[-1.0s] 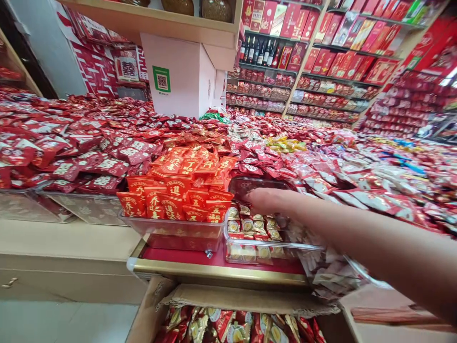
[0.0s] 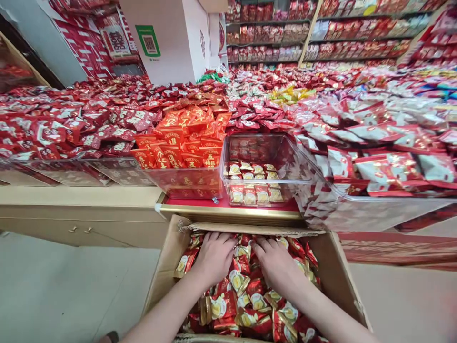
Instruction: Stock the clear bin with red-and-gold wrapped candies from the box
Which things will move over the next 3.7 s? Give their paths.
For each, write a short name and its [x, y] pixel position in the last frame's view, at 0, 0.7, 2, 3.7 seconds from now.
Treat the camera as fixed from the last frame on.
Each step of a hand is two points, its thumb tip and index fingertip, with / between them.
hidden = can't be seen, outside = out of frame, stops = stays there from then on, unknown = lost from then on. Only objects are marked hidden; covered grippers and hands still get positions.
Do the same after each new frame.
left hand: [233, 250]/[240, 244] [237, 256]/[250, 249] [241, 245]/[240, 233] [243, 253]/[237, 242]
right hand: [263, 255]/[252, 243] [263, 261]/[250, 251] [277, 234]/[276, 235] [250, 189]/[253, 186]

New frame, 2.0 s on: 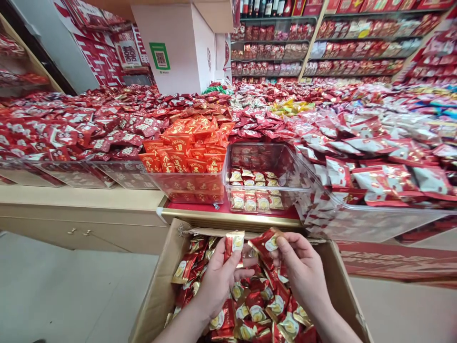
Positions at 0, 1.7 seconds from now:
left hand: [242, 251]/[241, 239] [243, 259]/[238, 249]
right hand: [279, 241]/[278, 242] [252, 195]/[255, 192]

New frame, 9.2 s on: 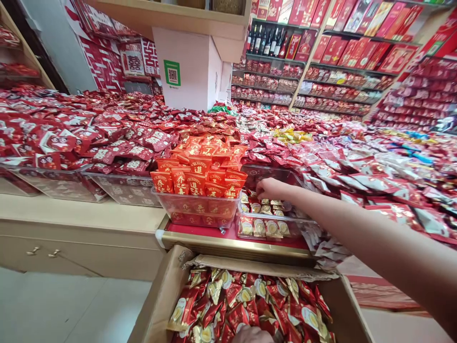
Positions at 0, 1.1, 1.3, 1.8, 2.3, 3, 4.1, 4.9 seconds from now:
red-and-gold wrapped candy: hidden hidden hidden hidden hidden [258, 297] [258, 296] [318, 250]
left hand: [249, 310]/[249, 298] [230, 288]/[234, 278] [212, 267]/[220, 253] [226, 288]/[236, 281] [245, 319]/[254, 296] [254, 301]/[252, 285] [250, 288]/[251, 285] [240, 284]/[242, 274]
right hand: [260, 200]/[258, 198] [243, 199]/[245, 193] [246, 199]/[247, 192] [260, 183]/[261, 183] [264, 337]/[253, 300] [268, 299]/[268, 293] [269, 293]/[264, 302] [314, 255]/[307, 245]

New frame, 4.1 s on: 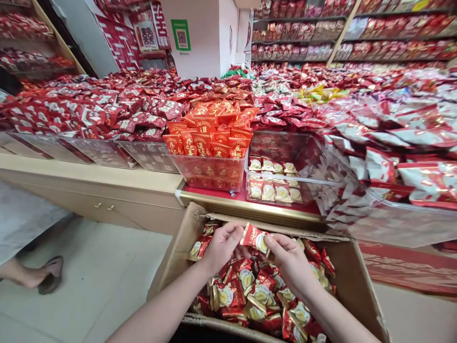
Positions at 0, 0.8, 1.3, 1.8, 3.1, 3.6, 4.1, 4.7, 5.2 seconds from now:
red-and-gold wrapped candy: [256, 239] [308, 192] hidden hidden hidden hidden hidden hidden hidden
red-and-gold wrapped candy: hidden hidden hidden hidden [247, 250] [256, 246] [252, 244] [254, 246] [246, 240]
left hand: [248, 232]/[251, 232] [240, 229]/[243, 223] [246, 242]/[251, 239] [247, 245]/[253, 246] [253, 248]/[251, 241] [251, 235]/[250, 222] [259, 246]/[252, 225] [253, 239]/[250, 226] [247, 233]/[246, 224]
right hand: [266, 238]/[262, 245] [303, 196]/[299, 189] unknown

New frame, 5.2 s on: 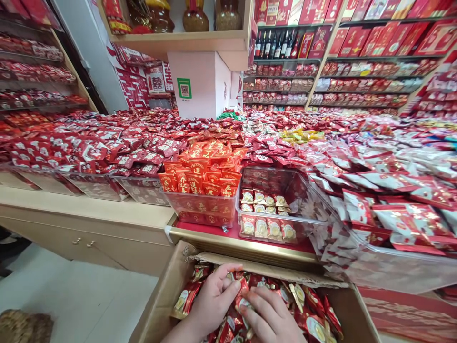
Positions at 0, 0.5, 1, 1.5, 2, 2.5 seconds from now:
red-and-gold wrapped candy: [241, 292] [277, 252] hidden hidden hidden hidden
left hand: [242, 282]/[242, 269] [239, 281]/[246, 284] [242, 311]/[251, 306] [241, 317]/[252, 309] [239, 316]/[241, 309] [233, 323]/[238, 317]
right hand: [247, 329]/[244, 309] [283, 240]/[273, 218] [271, 190]/[268, 192] [271, 207]/[270, 201] [266, 189]/[268, 186] unknown

